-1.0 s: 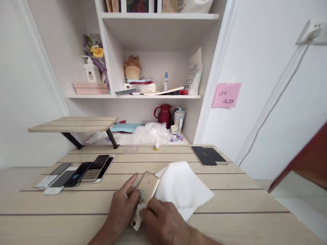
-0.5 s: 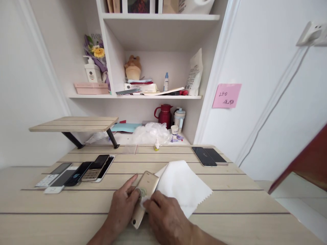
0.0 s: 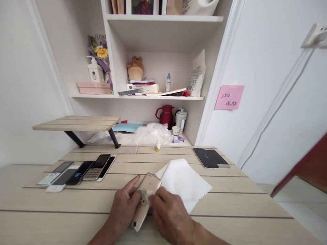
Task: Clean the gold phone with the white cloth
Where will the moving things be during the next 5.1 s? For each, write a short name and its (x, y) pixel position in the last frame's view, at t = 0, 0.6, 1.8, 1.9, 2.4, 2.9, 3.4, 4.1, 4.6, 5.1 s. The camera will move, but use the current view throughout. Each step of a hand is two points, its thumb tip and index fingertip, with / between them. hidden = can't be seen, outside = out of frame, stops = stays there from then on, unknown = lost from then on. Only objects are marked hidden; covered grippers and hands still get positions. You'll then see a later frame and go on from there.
gold phone: (145, 199) (145, 198) (141, 192) (140, 192) (142, 194) (144, 198) (143, 198) (143, 195) (141, 194) (142, 197)
left hand: (138, 190)/(138, 176) (139, 190)/(139, 176) (135, 185)/(133, 177) (133, 182)/(129, 174) (136, 182)/(127, 173) (136, 187)/(131, 175) (136, 186)/(132, 175) (135, 184)/(131, 175) stops
right hand: (157, 205)/(151, 207) (156, 205)/(151, 208) (163, 194)/(155, 192) (160, 198)/(152, 195) (159, 200)/(154, 201) (155, 209)/(153, 214) (157, 205)/(153, 210) (154, 207)/(153, 213) (157, 198)/(154, 203) (161, 188)/(155, 188)

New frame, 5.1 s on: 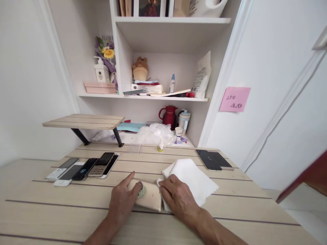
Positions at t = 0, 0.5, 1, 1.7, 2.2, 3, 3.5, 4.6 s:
gold phone: (145, 195) (142, 195) (139, 195) (142, 200) stops
white cloth: (188, 183) (189, 188) (186, 194) (185, 192) stops
left hand: (138, 181)/(134, 172) (136, 181)/(130, 168) (136, 177)/(129, 169) (143, 185)/(144, 182) (143, 184)/(143, 181) (143, 184)/(144, 182) (143, 184)/(144, 183) (144, 185)/(145, 186)
right hand: (163, 187)/(158, 186) (158, 195)/(154, 195) (153, 215)/(145, 206) (155, 206)/(153, 211) (151, 212)/(147, 212) (151, 212)/(148, 212) (147, 219)/(141, 211) (152, 209)/(147, 212)

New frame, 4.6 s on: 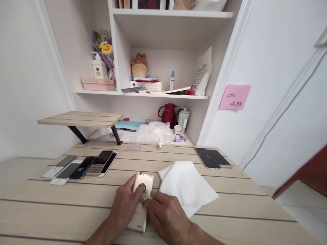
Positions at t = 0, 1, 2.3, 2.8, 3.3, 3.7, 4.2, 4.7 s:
gold phone: (141, 200) (145, 195) (145, 193) (145, 196) (147, 197) stops
white cloth: (184, 190) (187, 188) (179, 180) (183, 182) stops
left hand: (143, 184)/(144, 185) (143, 185)/(146, 176) (140, 190)/(147, 180) (143, 188)/(149, 180) (145, 189)/(150, 178) (146, 190)/(151, 180) (145, 186)/(150, 181) (143, 188)/(145, 174)
right hand: (151, 208)/(146, 211) (153, 194)/(151, 192) (156, 194)/(149, 199) (153, 181)/(148, 185) (153, 179)/(151, 185) (154, 177)/(153, 184) (154, 185)/(151, 190) (154, 189)/(146, 189)

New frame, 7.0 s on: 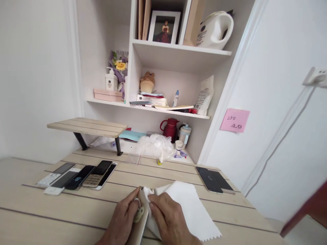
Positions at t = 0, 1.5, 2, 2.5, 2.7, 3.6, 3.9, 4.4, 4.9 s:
gold phone: (139, 216) (143, 210) (144, 213) (147, 219) (145, 219) (144, 162) (143, 189) (137, 194) (140, 189)
white cloth: (184, 212) (183, 207) (184, 207) (186, 208) (185, 207) (166, 205) (161, 204) (172, 203) (168, 204)
left hand: (136, 198)/(141, 188) (138, 200)/(144, 187) (141, 205)/(146, 191) (144, 210)/(151, 198) (142, 209)/(151, 200) (143, 155)/(140, 149) (140, 180)/(140, 172) (137, 185)/(141, 176) (137, 181)/(140, 173)
right hand: (153, 210)/(146, 202) (156, 209)/(149, 206) (155, 209)/(150, 212) (158, 197)/(155, 204) (155, 209)/(149, 210) unknown

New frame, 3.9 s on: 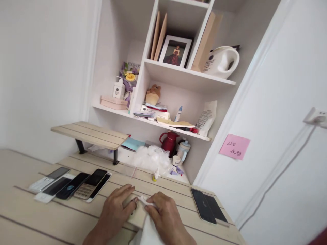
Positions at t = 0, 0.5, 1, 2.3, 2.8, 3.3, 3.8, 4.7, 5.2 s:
gold phone: (135, 210) (128, 213) (131, 208) (132, 218) stops
white cloth: (151, 231) (162, 230) (158, 232) outside outside (162, 244) (162, 244) outside outside
left hand: (133, 199)/(134, 189) (129, 203)/(135, 193) (130, 199)/(134, 190) (128, 210)/(130, 203) (128, 214)/(133, 205) stops
right hand: (148, 208)/(145, 209) (141, 219)/(137, 220) (143, 214)/(137, 215) (138, 230)/(131, 230) (141, 227)/(136, 230) (142, 221)/(138, 224) (140, 229)/(135, 237) (143, 229)/(135, 232) (146, 238)/(136, 237)

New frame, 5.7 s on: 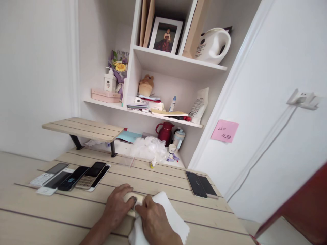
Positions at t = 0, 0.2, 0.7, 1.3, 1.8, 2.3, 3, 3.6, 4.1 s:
gold phone: (134, 203) (135, 203) (134, 203) (134, 203) (133, 203) (133, 201) (133, 201) (134, 195) (131, 197)
white cloth: (161, 219) (161, 219) (161, 218) (161, 219) (163, 218) (158, 220) (156, 210) (163, 209) hidden
left hand: (130, 197)/(133, 190) (130, 197)/(133, 190) (130, 197)/(133, 190) (130, 198)/(133, 190) (130, 197)/(132, 190) (130, 194)/(132, 188) (131, 193)/(134, 188) (130, 189)/(127, 176) (126, 188)/(124, 178)
right hand: (149, 214)/(138, 215) (150, 211)/(139, 212) (148, 211)/(138, 212) (148, 211)/(138, 207) (144, 216)/(134, 216) (154, 202)/(144, 200) (152, 200)/(143, 200) (145, 203)/(140, 204) unknown

